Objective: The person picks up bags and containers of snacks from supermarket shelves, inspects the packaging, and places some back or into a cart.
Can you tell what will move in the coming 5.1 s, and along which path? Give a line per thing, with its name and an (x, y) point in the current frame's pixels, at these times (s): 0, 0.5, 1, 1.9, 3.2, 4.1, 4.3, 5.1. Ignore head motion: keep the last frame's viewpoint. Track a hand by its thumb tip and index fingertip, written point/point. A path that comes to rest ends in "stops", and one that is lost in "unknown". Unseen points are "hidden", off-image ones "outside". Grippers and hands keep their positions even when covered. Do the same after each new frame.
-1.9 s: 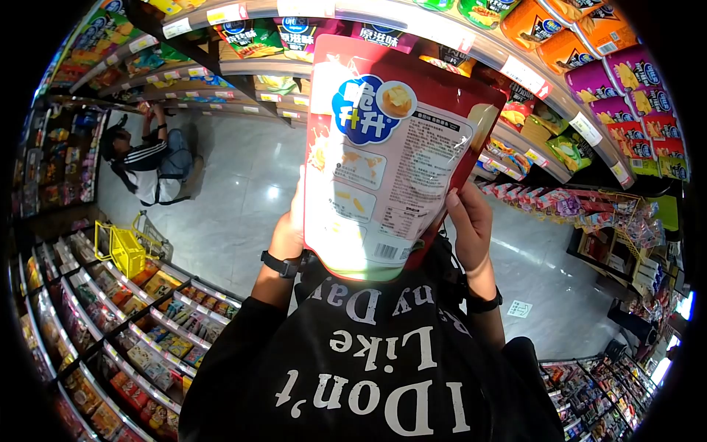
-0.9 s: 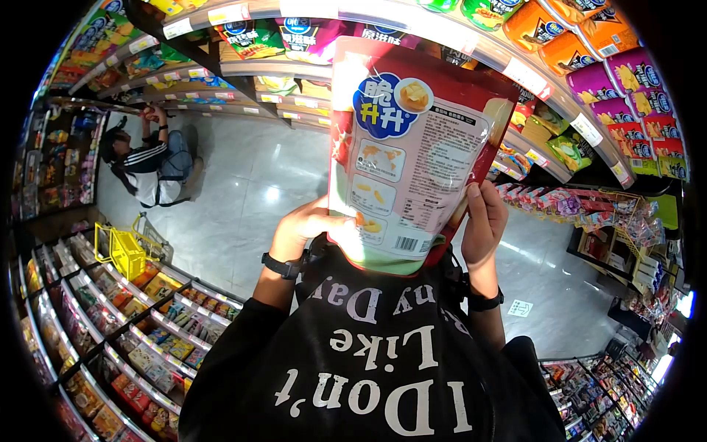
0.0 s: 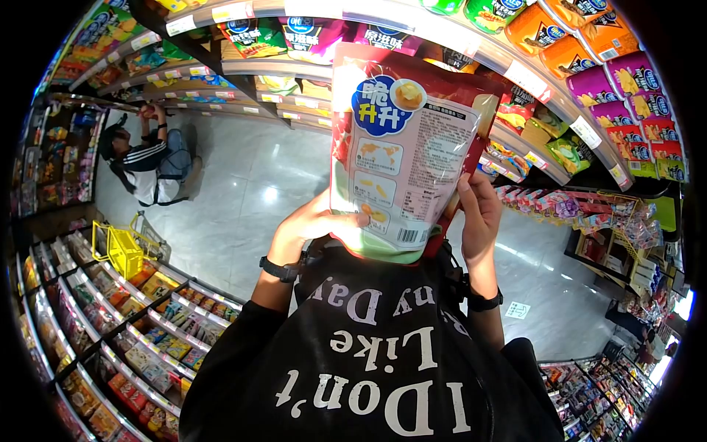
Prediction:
red potato sticks bag: (407, 155) (403, 157) (403, 156) (423, 175) (400, 175) (393, 175) (387, 179) (377, 172)
left hand: (362, 220)/(372, 182) (363, 219)/(373, 181) (365, 220)/(374, 182) (384, 260)/(399, 203) (367, 202)/(367, 174) (353, 185)/(356, 183) (348, 183)/(349, 191) (354, 166)/(353, 178)
right hand: (464, 178)/(456, 175) (461, 183)/(446, 184) (458, 182)/(453, 177) (446, 187)/(427, 168) (469, 189)/(438, 198) (424, 189)/(423, 203) (418, 190)/(416, 208) (408, 199)/(404, 207)

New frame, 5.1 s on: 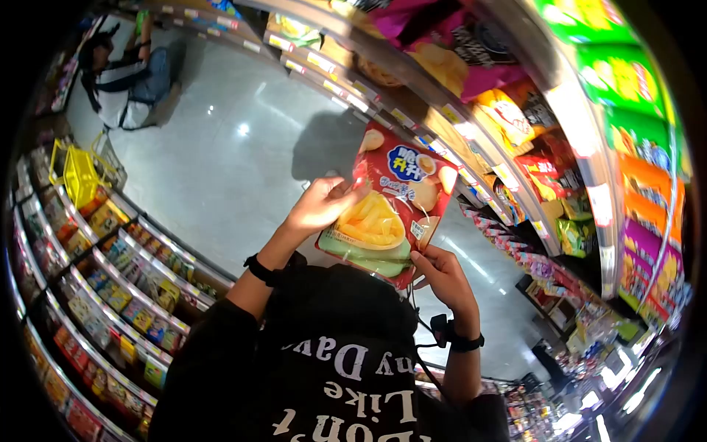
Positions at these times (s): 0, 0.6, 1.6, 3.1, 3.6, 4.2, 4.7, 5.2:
red potato sticks bag: (390, 204) (422, 140) (445, 107) hidden hidden hidden hidden hidden
orange potato wedges bag: (378, 71) (378, 71) (378, 71) (356, 158) (508, 276) (549, 287) (538, 258) (561, 290)
left hand: (365, 189)/(357, 199) (398, 141)/(391, 129) (416, 115)/(412, 96) (352, 199)/(324, 167) (443, 341)/(467, 304) (492, 342)/(512, 286) (425, 353)/(487, 246) (489, 357)/(530, 254)
right hand: (414, 251)/(405, 253) (424, 175)/(419, 177) (449, 139)/(450, 138) (433, 247)/(431, 245) (524, 334)/(518, 298) (516, 345)/(524, 319) (461, 358)/(488, 306) (501, 357)/(507, 322)

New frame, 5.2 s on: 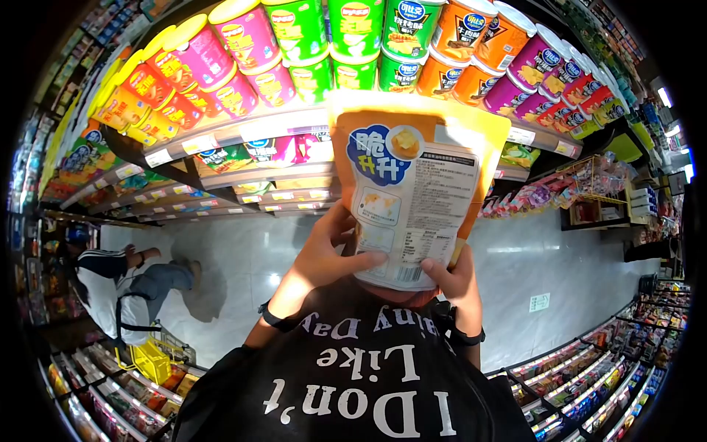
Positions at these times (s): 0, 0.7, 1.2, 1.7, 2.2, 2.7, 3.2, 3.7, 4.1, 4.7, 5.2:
orange potato wedges bag: (411, 197) (420, 192) (411, 190) (427, 184) (422, 177) (421, 176) (422, 173) (471, 158) (395, 198) (399, 207) (420, 198)
left hand: (383, 255)/(372, 201) (392, 250)/(361, 216) (385, 243)/(354, 212) (395, 273)/(391, 224) (388, 259)/(381, 225) (391, 254)/(383, 225) (390, 253)/(381, 222) (395, 256)/(385, 184) (359, 245)/(385, 194) (325, 234)/(370, 240) (353, 216)/(385, 213)
right hand: (422, 257)/(422, 240) (437, 247)/(438, 230) (434, 243)/(434, 228) (449, 241)/(450, 222) (427, 260)/(431, 224) (429, 252)/(432, 222) (431, 250)/(435, 219) (447, 245)/(469, 216) (453, 295)/(443, 233) (435, 274)/(423, 237) (454, 241)/(444, 232)

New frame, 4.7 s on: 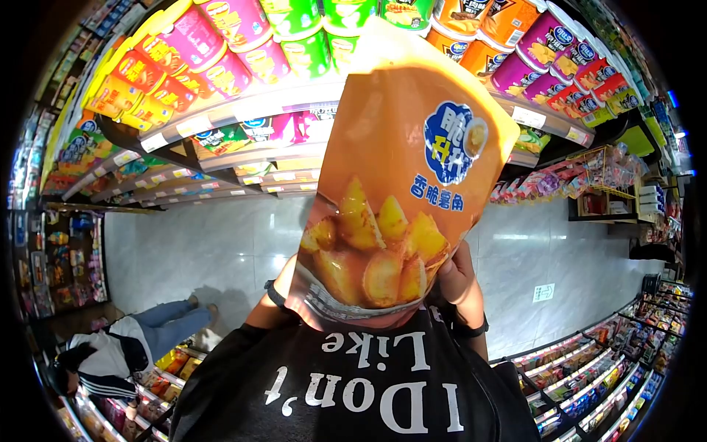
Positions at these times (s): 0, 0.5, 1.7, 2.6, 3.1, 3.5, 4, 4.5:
orange potato wedges bag: (398, 188) (421, 178) (303, 204) (313, 153) (317, 143) (316, 153) stops
left hand: (318, 216)/(367, 223) (346, 197)/(383, 195) (280, 239)/(276, 215) (306, 169)/(296, 165) (304, 156)/(297, 151) (261, 169)/(240, 172) (259, 170)/(233, 164) (267, 168)/(248, 165)
right hand: (435, 262)/(423, 221) (457, 227)/(447, 216) (377, 210)/(374, 187) (329, 172)/(335, 169) (325, 156)/(331, 146) (327, 179)/(335, 173) (333, 199)/(334, 197) (338, 207)/(338, 206)

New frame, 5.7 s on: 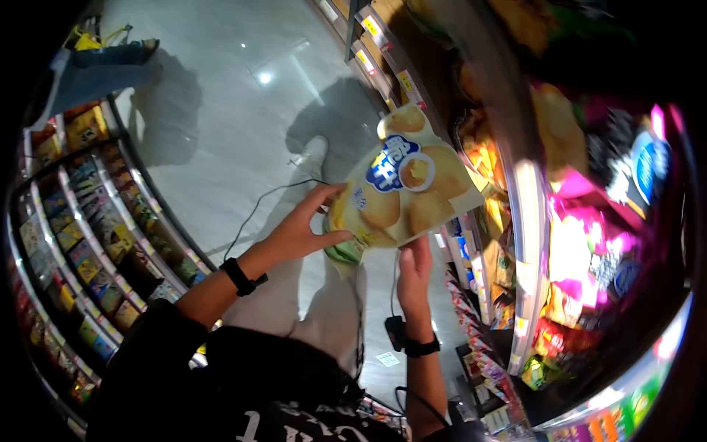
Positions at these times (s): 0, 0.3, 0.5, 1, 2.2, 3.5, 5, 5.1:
pale yellow potato sticks bag: (400, 190) (431, 359) (492, 413) outside outside outside outside outside
left hand: (347, 233)/(345, 188) (374, 377)/(396, 330) (400, 421)/(418, 394) outside outside outside outside outside
right hand: (399, 245)/(412, 210) (431, 384)/(457, 337) outside/(481, 412) outside outside outside outside outside

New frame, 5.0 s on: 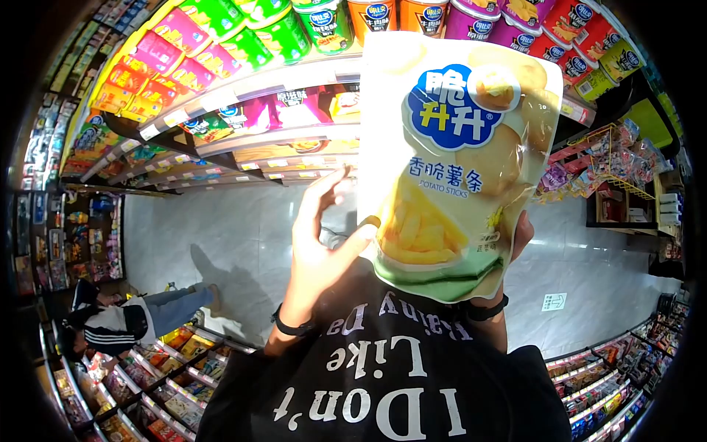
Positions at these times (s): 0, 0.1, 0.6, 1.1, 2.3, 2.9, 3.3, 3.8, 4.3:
pale yellow potato sticks bag: (455, 166) (449, 166) (424, 159) (417, 165) (357, 198) (289, 210) (266, 210) (260, 176) (244, 155)
left hand: (373, 225)/(348, 176) (376, 241)/(374, 199) (366, 251)/(367, 215) (359, 245)/(356, 204) (326, 226)/(313, 187) (268, 226)/(265, 211) (257, 219)/(259, 214) (251, 179)/(251, 181) (232, 148)/(231, 143)
right hand: (528, 214)/(488, 170) (530, 218)/(495, 175) (499, 206)/(453, 176) (433, 247)/(429, 202) (388, 238)/(387, 205) (318, 212)/(314, 203) (281, 202)/(282, 199) (267, 161)/(274, 165) (256, 149)/(261, 150)

